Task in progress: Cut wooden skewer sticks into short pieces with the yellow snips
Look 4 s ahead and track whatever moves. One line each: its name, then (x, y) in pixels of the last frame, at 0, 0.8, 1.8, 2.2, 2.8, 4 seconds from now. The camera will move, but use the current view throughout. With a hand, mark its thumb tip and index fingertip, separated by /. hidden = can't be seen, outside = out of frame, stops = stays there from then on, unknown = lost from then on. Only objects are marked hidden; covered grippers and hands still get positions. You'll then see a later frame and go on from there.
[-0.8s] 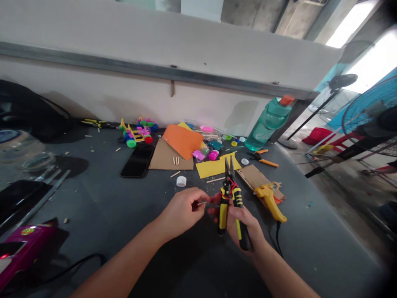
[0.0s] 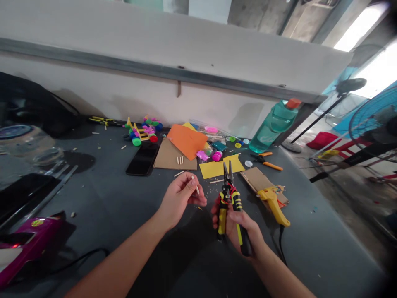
yellow and black snips: (230, 199) (213, 205) stops
short wooden skewer piece: (196, 187) (195, 181) (193, 182) (194, 183) (194, 181) (193, 179)
right hand: (231, 212)/(218, 203) (215, 228)/(216, 211) (217, 227)/(219, 209) (221, 226)/(222, 213) (216, 227)/(220, 213) (218, 223)/(222, 212)

